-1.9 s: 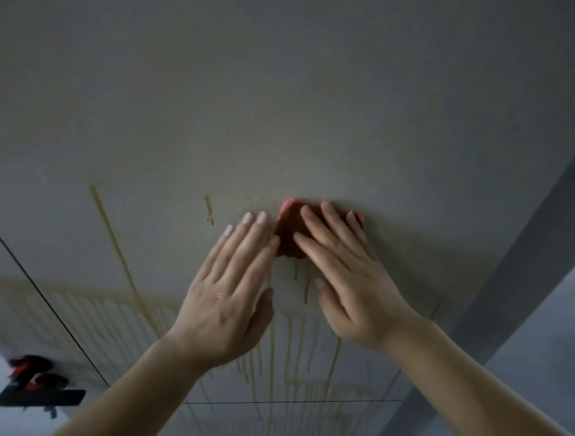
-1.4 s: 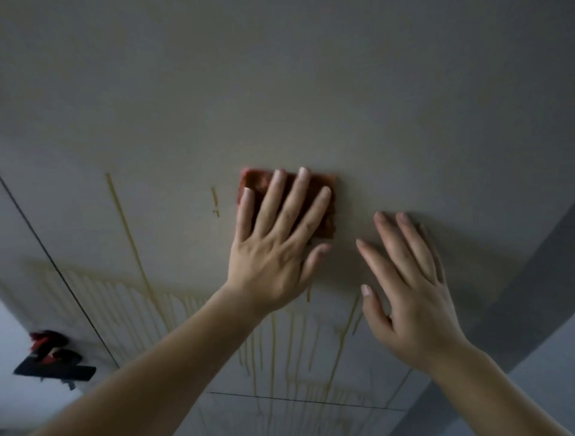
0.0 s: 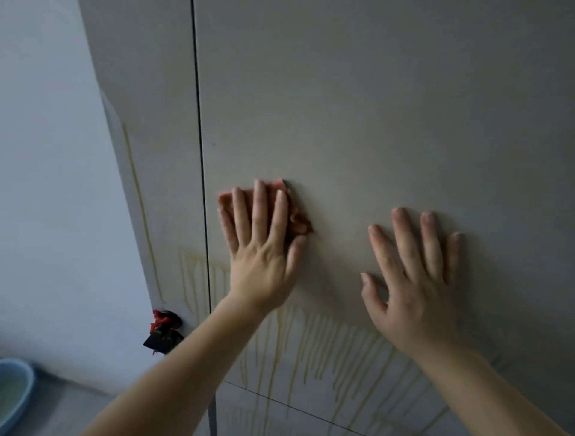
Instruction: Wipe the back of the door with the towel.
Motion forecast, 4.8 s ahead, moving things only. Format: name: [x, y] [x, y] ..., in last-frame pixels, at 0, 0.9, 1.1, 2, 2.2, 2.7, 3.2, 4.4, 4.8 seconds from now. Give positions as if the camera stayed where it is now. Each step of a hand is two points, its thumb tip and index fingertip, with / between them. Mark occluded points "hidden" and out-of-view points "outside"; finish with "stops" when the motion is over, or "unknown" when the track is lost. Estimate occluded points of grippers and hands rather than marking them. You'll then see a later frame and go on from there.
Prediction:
folded orange-red towel: [261, 212] [121, 100] [167, 218] [214, 227] [227, 142] [313, 201] [181, 243] [427, 228] [504, 275]
left hand: [298, 232]/[274, 187] [156, 124]/[123, 73] [199, 240]/[181, 196] [246, 253]/[236, 207] [265, 173]/[247, 115] [344, 243]/[345, 189] [213, 246]/[174, 219] [464, 262]/[468, 208] [534, 318]/[565, 270]
right hand: [368, 269]/[379, 221] [254, 247]/[268, 201] [252, 248]/[268, 204] [301, 262]/[305, 216] [325, 265]/[336, 221] [368, 288]/[378, 244] [314, 283]/[320, 237] [516, 358]/[529, 315] [551, 401]/[573, 359]

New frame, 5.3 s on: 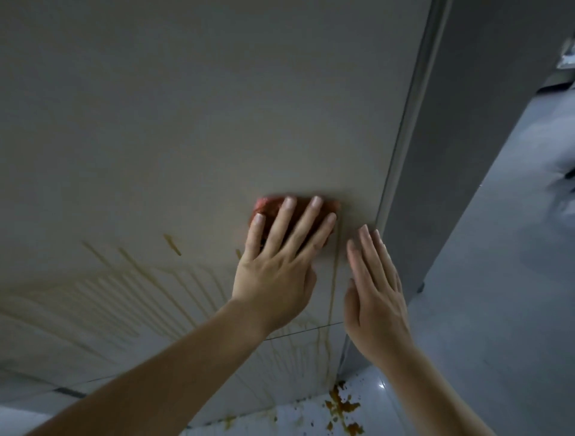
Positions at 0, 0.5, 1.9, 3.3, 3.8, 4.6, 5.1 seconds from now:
folded orange-red towel: [293, 223] [315, 238] [76, 287] outside [69, 277] [75, 283] [301, 236]
left hand: [309, 257]/[326, 209] [320, 267]/[350, 232] [133, 282]/[65, 259] outside [124, 286]/[56, 256] [74, 354]/[53, 319] [215, 331]/[207, 296]
right hand: [357, 279]/[355, 237] [339, 289]/[350, 246] [213, 285]/[211, 240] [77, 315]/[58, 278] [189, 312]/[172, 276] [107, 304]/[59, 272] [285, 264]/[302, 208]

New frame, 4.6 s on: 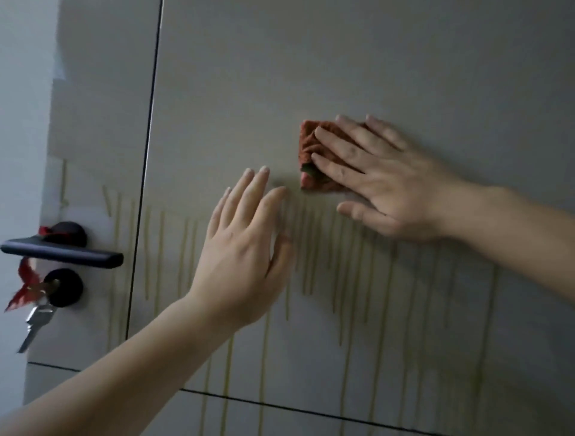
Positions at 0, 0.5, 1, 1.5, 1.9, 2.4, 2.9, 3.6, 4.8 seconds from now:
folded orange-red towel: [334, 156] outside outside outside outside [568, 216] [512, 176] [456, 159] [282, 210]
left hand: [284, 232]/[282, 192] [452, 295]/[441, 241] [473, 305]/[460, 247] [470, 300]/[456, 244] [477, 305]/[462, 246] [393, 305]/[394, 251] [392, 305]/[394, 249] [322, 291]/[318, 239] [219, 291]/[214, 239]
right hand: [337, 199]/[319, 149] outside outside [554, 339]/[563, 279] [547, 369]/[553, 310] [524, 259]/[546, 206] [462, 223]/[484, 163] [424, 203]/[440, 146] [271, 262]/[267, 206]

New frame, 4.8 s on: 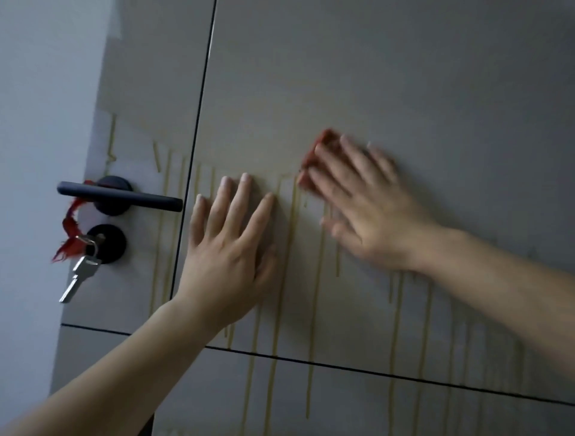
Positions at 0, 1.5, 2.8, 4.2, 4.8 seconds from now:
folded orange-red towel: [332, 167] [104, 137] [174, 143] [137, 231] [182, 247]
left hand: [268, 246]/[262, 197] [195, 301]/[177, 251] [194, 301]/[178, 253] [173, 328]/[139, 282] [172, 330]/[135, 283]
right hand: [321, 217]/[315, 166] [110, 165]/[91, 139] [186, 179]/[164, 154] [139, 268]/[120, 220] [181, 288]/[176, 245]

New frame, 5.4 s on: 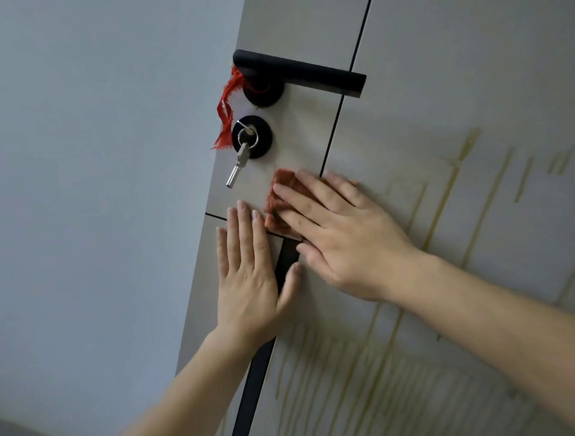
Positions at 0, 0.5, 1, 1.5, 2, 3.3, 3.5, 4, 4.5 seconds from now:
folded orange-red towel: [299, 205] [369, 228] [458, 132] [477, 166] [471, 223] outside outside outside outside
left hand: [294, 255]/[250, 211] [318, 252]/[277, 205] [376, 251]/[355, 196] [390, 250]/[359, 195] [419, 265]/[408, 204] [568, 294]/outside outside outside outside
right hand: [301, 241]/[284, 197] [364, 275]/[353, 222] [443, 179]/[444, 128] [449, 221]/[461, 160] [461, 266]/[454, 213] outside outside outside outside

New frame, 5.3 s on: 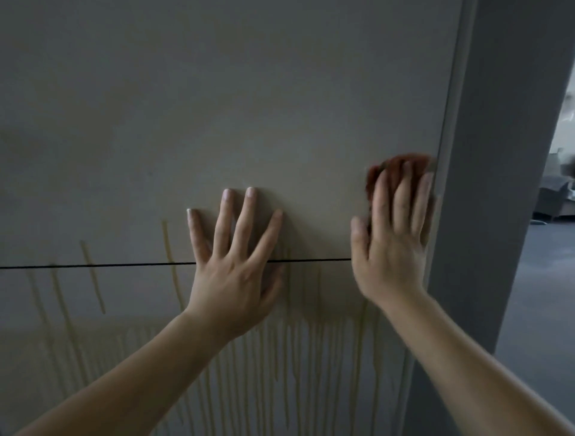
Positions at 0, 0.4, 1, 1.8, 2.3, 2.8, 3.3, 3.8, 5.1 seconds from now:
folded orange-red towel: [399, 190] [363, 219] [261, 221] [157, 150] [54, 161] outside outside outside [79, 273]
left hand: [277, 264]/[271, 211] [268, 269]/[270, 212] [171, 294]/[170, 241] [77, 291]/[67, 241] outside outside outside outside [12, 364]/outside
right hand: [357, 216]/[385, 174] [327, 247]/[350, 206] [243, 255]/[251, 212] [134, 193]/[150, 142] [45, 218]/[42, 160] outside outside outside [78, 316]/[67, 267]

